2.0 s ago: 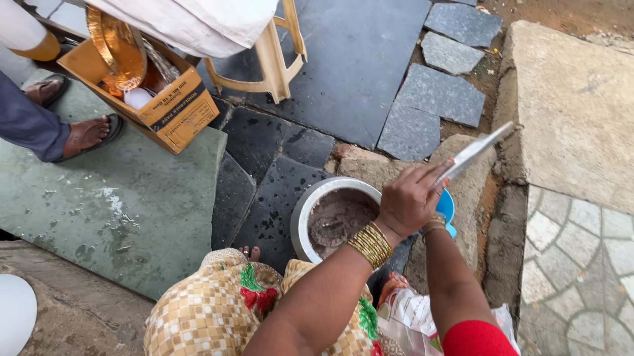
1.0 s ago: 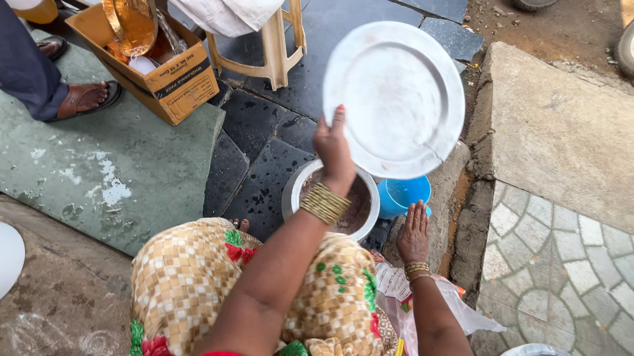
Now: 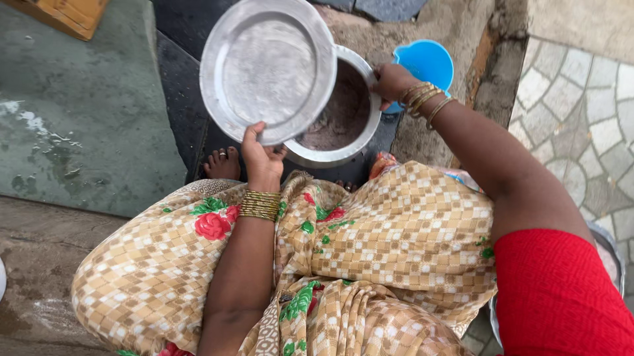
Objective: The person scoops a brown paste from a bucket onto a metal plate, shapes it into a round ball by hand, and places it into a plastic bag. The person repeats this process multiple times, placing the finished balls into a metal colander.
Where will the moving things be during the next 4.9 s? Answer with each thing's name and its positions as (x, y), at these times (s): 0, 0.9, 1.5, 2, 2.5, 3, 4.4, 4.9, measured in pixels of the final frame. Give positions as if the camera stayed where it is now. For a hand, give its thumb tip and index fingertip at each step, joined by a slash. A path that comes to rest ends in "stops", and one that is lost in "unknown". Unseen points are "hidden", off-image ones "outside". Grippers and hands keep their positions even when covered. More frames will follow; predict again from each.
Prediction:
round metal plate: (267, 71) (221, 62) (197, 30) (218, 13) (211, 22) (212, 21) (248, 86) (225, 113)
ball of brown paste: hidden hidden hidden hidden hidden hidden (219, 84) (204, 119)
small metal scoop bowl: (319, 121) (291, 95) hidden hidden hidden hidden (168, 216) (186, 227)
left hand: (259, 134)/(262, 131) (234, 112)/(245, 110) (219, 82)/(219, 79) (234, 65)/(229, 63) (234, 67)/(231, 66) (237, 69)/(234, 67) (215, 123)/(201, 102) (171, 148)/(171, 126)
right hand: (370, 94)/(371, 92) (295, 103)/(284, 96) (308, 59)/(306, 63) (296, 56)/(297, 60) unknown

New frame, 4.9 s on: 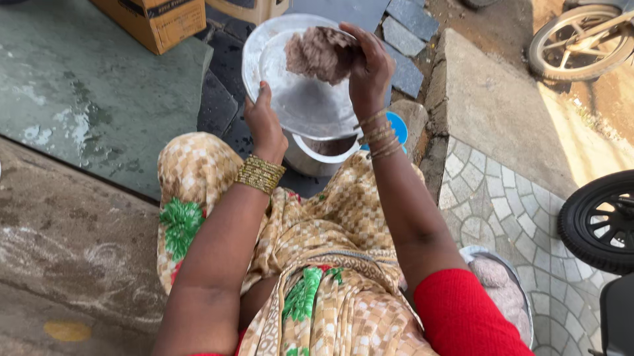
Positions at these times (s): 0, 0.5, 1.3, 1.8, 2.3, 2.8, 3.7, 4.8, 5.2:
round metal plate: (305, 79) (286, 82) (350, 151) (359, 151) (364, 155) (367, 149) (374, 148) (374, 145) (370, 143)
ball of brown paste: (317, 55) (292, 89) (349, 169) (354, 163) (367, 165) (376, 134) (365, 144) (353, 149) (348, 149)
small metal scoop bowl: (344, 51) (383, 64) hidden hidden hidden hidden hidden hidden hidden
left hand: (265, 83)/(258, 80) (248, 97)/(246, 94) (306, 109)/(313, 112) (312, 111)/(320, 112) (319, 116)/(325, 115) (325, 119)/(332, 116) (332, 113)/(339, 115) (328, 113)/(336, 114) (322, 111)/(329, 112)
right hand: (359, 44)/(348, 23) (394, 70)/(399, 56) (325, 140)/(328, 121) (354, 182)/(375, 142) (397, 135)/(379, 130) (374, 112)/(366, 116) (398, 106)/(385, 103) (357, 124)/(377, 96) (399, 105)/(390, 79)

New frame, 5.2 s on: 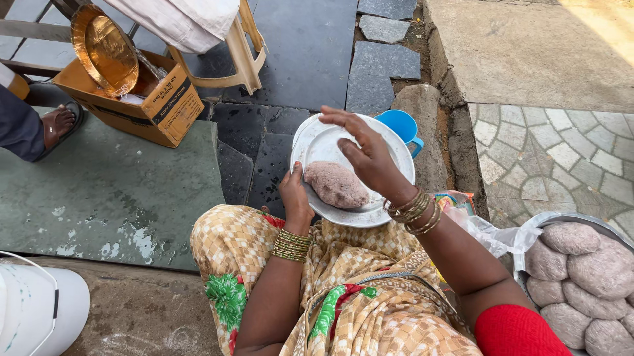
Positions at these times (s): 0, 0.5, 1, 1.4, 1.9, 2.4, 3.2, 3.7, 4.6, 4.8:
round metal plate: (355, 170) (356, 155) (350, 153) (347, 162) (341, 167) (341, 167) (349, 169) (348, 169) (340, 162) (346, 164)
ball of brown paste: (337, 185) (328, 181) (317, 176) (308, 172) (379, 172) (354, 188) (373, 186) (351, 156) (339, 174) (328, 171)
right hand: (341, 142)/(322, 124) (310, 198)/(291, 188) (309, 192)/(340, 199) (308, 188)/(302, 151) (403, 143)/(393, 137) (349, 205)/(344, 164) (379, 163)/(378, 157) (341, 146)/(336, 145) (359, 132)/(366, 126) (318, 171)/(323, 158)

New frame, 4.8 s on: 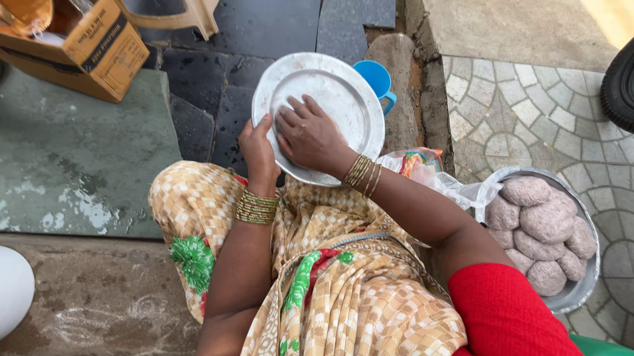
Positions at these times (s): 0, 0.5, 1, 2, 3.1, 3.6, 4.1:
round metal plate: (318, 119) (322, 115) (320, 117) (311, 112) (298, 62) (289, 93) (290, 84)
ball of brown paste: (297, 127) (320, 158) (302, 153) (300, 126) (292, 114) (294, 142) (292, 136)
left hand: (266, 115)/(271, 107) (263, 114)/(267, 106) (264, 119)/(268, 111) (258, 111)/(262, 103) (234, 113)/(237, 102) (247, 146)/(249, 144) (253, 141)/(244, 143)
right hand: (287, 127)/(292, 111) (315, 159)/(315, 145) (301, 153)/(295, 131) (310, 134)/(301, 99) (364, 16)/(344, 11) (351, 123)/(354, 121) (348, 125)/(349, 125)

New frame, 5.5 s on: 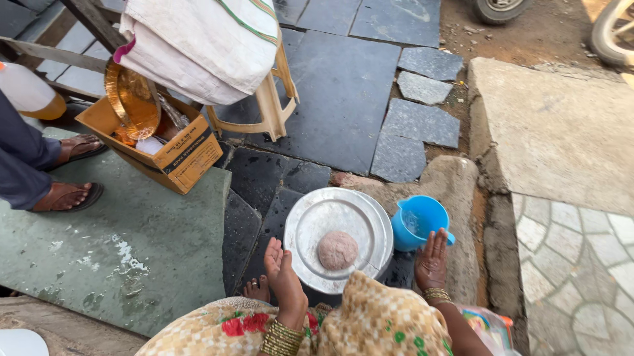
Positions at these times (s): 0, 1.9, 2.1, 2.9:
thin clear plastic bag: hidden (411, 338) (399, 332) outside
bunch of clear plastic bags: hidden (438, 339) (505, 290) (497, 352)
left hand: (284, 254)/(273, 241) (379, 291)/(378, 290) (305, 276)/(307, 277) (204, 301)/(200, 286)
right hand: (415, 251)/(429, 232) (459, 280)/(464, 281) (554, 282)/(551, 284) outside/(474, 353)

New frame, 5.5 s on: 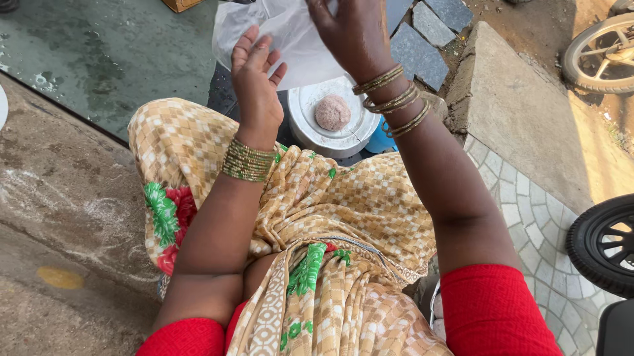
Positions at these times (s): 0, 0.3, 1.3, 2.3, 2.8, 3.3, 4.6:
round metal plate: (335, 107) (335, 107) (335, 107) (331, 87) (321, 31) (371, 84) (386, 96)
ball of brown paste: (332, 113) (332, 113) (332, 113) (317, 111) (301, 91) (301, 77) (461, 104)
thin clear plastic bag: (282, 42) (264, 55) (270, 40) (320, 82) (293, 92) (279, 58) (474, 109)
left hand: (261, 48)/(257, 30) (265, 63)/(266, 57) (341, 53)/(327, 27) (329, 65)/(315, 52) (307, 92)/(307, 76) (272, 69)/(301, 48) (449, 67)/(500, 74)
right hand: outside (305, 114)/(303, 91) (393, 76)/(400, 64) (353, 115)/(356, 114) (327, 69)/(332, 62) (396, 100)/(410, 98) (468, 165)/(480, 132)

